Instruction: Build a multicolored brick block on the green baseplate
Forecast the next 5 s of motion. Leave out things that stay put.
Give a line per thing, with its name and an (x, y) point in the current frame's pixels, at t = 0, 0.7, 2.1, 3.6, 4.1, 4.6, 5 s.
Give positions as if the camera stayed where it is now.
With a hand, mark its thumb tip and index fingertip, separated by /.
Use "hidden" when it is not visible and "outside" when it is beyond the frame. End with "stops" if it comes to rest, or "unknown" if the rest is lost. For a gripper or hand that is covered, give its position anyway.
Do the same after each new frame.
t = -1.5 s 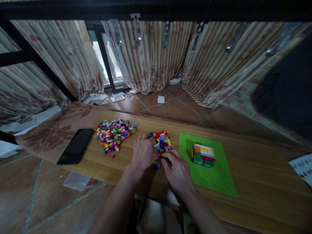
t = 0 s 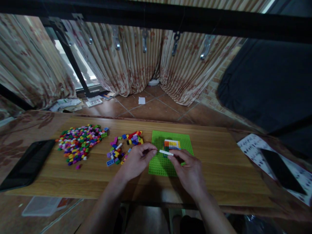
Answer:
long white brick: (166, 153) (176, 153) stops
left hand: (157, 152)/(158, 154) (165, 149)/(165, 146) (169, 150)/(165, 146) (128, 143)/(133, 139) unknown
right hand: (171, 156)/(168, 154) (180, 155)/(179, 155) (179, 150)/(178, 152) (182, 147)/(181, 148) stops

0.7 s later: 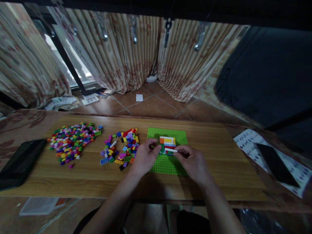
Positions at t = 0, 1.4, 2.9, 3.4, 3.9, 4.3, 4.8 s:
left hand: (160, 146)/(160, 143) (164, 147)/(160, 143) (122, 141)/(128, 137) unknown
right hand: (175, 152)/(174, 152) (174, 147)/(174, 149) (177, 143)/(176, 145) stops

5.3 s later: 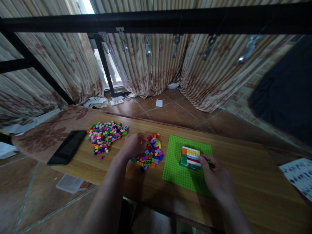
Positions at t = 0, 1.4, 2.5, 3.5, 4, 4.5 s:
long red brick: hidden (194, 164) (195, 164) (193, 163) (183, 169) (183, 169)
right hand: (201, 157)/(200, 158) (198, 167)/(195, 161) (200, 167)/(198, 168) (199, 160)/(196, 160) (210, 157)/(205, 160) (187, 164)/(193, 144)

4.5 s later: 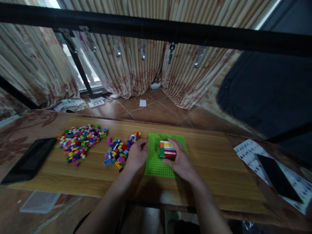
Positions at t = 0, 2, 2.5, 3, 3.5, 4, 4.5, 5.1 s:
left hand: (148, 145)/(151, 144) (114, 187)/(118, 184) (116, 182)/(117, 186) (116, 184)/(117, 186) (122, 176)/(120, 166) (118, 176)/(115, 164) (117, 157)/(108, 144) (115, 146)/(118, 139)

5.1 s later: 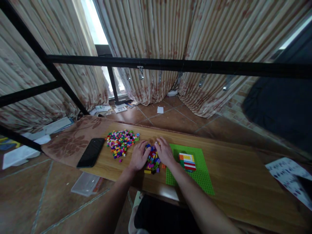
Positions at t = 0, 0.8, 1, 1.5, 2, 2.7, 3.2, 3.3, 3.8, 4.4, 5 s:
lime green brick: (137, 139) (142, 144) (143, 145) (148, 149) (173, 188) (209, 191) (219, 188) stops
left hand: (149, 148)/(150, 143) (136, 142)/(139, 139) (137, 142)/(139, 139) (146, 149)/(149, 146) (169, 187)/(169, 189) (158, 173)/(159, 171) (159, 178)/(160, 176) (159, 178)/(161, 176) (154, 173)/(154, 167) (149, 163)/(149, 161) (147, 170)/(146, 164)
right hand: (156, 144)/(155, 140) (158, 151)/(157, 147) (156, 154)/(155, 147) (162, 152)/(158, 146) (171, 193)/(169, 181) (208, 194)/(207, 186) (215, 188)/(217, 185) stops

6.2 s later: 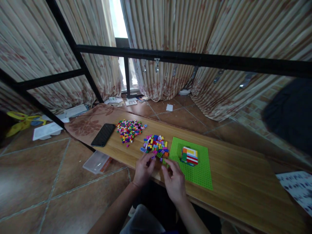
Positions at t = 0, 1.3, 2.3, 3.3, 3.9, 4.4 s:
small lilac brick: hidden hidden hidden (163, 155) (210, 159) (195, 147)
left hand: (156, 160)/(157, 157) (152, 166)/(154, 171) (158, 166)/(155, 152) (155, 163)/(156, 153) (173, 165)/(175, 159) (168, 156)/(169, 152)
right hand: (164, 167)/(163, 160) (163, 168)/(161, 168) (167, 154)/(162, 149) (164, 156)/(162, 155) (210, 160)/(208, 156) (196, 149)/(192, 146)

